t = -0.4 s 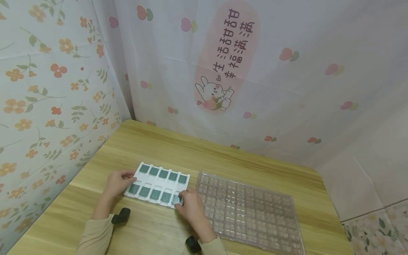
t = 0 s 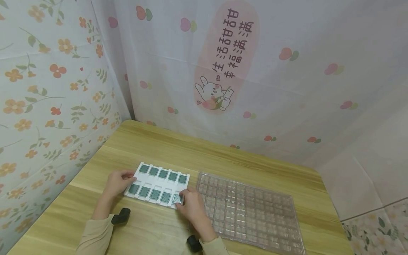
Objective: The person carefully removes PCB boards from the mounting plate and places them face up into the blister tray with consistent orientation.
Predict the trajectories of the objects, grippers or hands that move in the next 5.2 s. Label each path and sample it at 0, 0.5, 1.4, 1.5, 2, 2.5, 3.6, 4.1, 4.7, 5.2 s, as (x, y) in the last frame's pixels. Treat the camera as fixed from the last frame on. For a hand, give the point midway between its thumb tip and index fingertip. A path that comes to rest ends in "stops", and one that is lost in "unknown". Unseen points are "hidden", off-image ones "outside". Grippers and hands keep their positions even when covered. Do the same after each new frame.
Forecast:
small green square PCB: (177, 198) (183, 194) (199, 184) (200, 183) (204, 179) stops
right hand: (181, 200) (186, 196) (202, 186) (203, 186) (207, 181) (207, 180) (207, 180) (207, 181) (206, 180) (202, 181)

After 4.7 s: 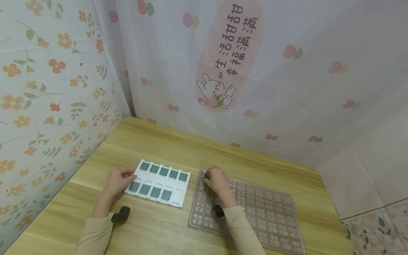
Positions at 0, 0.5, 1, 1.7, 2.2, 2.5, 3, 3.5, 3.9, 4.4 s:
right hand: (207, 178) (203, 179) (197, 181) (183, 188) (173, 191) (171, 193) (170, 196) stops

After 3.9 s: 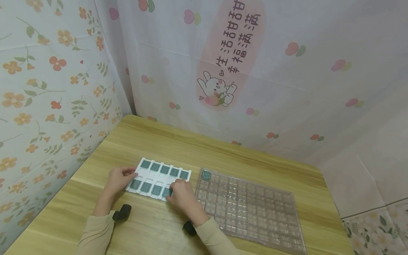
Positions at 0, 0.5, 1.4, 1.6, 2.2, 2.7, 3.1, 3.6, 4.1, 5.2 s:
small green square PCB: (166, 192) (167, 192) (175, 187) (176, 187) (181, 187) (187, 185) (191, 184) (196, 182) (201, 182) (212, 180)
right hand: (170, 195) (170, 194) (178, 190) (179, 189) (185, 189) (190, 188) (193, 186) (199, 185) (204, 185) (216, 183)

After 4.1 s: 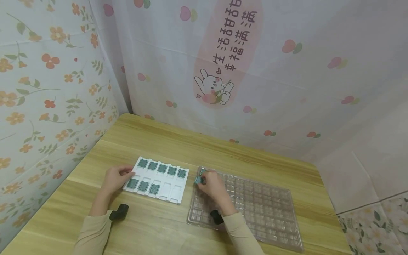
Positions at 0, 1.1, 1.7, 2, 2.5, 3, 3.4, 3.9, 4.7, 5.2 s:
small green square PCB: (198, 180) (210, 178) (212, 174) stops
right hand: (202, 183) (214, 181) (216, 177) (216, 177) (216, 177) (216, 177) (216, 177) (216, 177) (213, 178) (210, 178)

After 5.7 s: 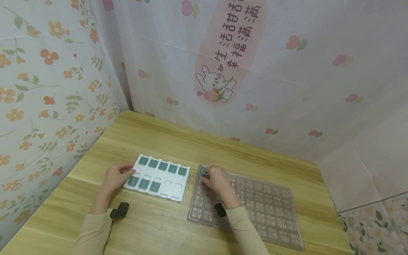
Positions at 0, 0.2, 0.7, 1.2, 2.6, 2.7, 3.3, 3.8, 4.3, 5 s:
right hand: (206, 177) (204, 178) (199, 178) (193, 179) (168, 185) (167, 186) (159, 188) stops

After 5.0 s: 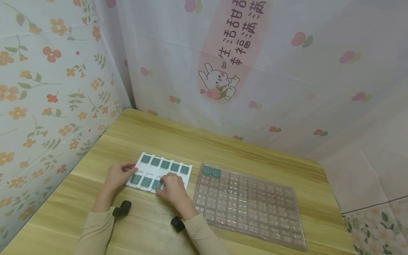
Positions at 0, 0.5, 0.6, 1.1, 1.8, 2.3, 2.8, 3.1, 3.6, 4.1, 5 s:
small green square PCB: (157, 185) (160, 182) (161, 182) (172, 178) (188, 174) (200, 175) (209, 175) (214, 174) (221, 174) (223, 173) (224, 174)
right hand: (160, 186) (164, 184) (165, 184) (175, 180) (191, 176) (203, 177) (213, 177) (217, 178) (224, 176) (227, 177) (228, 177)

